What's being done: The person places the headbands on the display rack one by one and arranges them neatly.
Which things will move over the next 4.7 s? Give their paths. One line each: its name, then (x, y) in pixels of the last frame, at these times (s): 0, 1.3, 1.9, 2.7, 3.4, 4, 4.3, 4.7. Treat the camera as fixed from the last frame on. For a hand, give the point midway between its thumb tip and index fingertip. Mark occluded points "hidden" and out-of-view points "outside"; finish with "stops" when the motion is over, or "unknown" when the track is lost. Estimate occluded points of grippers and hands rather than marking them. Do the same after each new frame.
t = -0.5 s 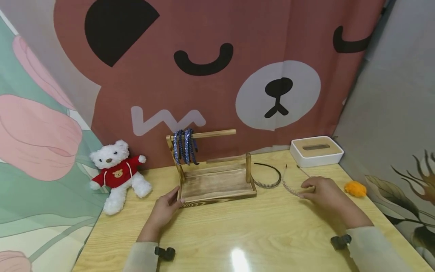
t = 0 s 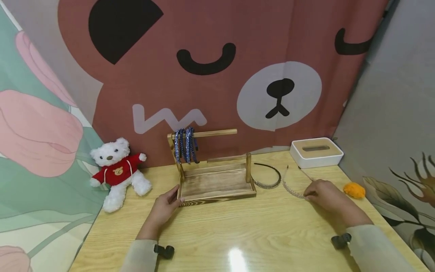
thin pink beaded headband: (298, 184) (302, 174) (294, 156) (275, 138) (233, 131) (205, 142) (197, 145) (197, 145)
right hand: (307, 199) (306, 171) (302, 152) (282, 128) (238, 122) (206, 134) (199, 137) (198, 138)

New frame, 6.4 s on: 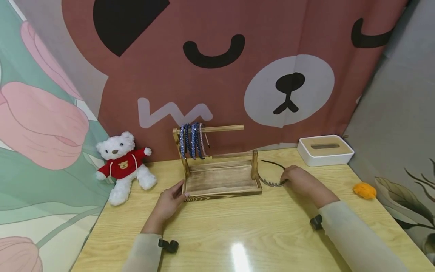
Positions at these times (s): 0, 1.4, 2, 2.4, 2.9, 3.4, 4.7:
black rhinestone headband: (273, 174) (293, 173) (293, 165) (287, 148) (276, 134) (255, 130) hidden
right hand: (285, 184) (297, 168) (296, 159) (293, 141) (282, 127) (261, 121) unknown

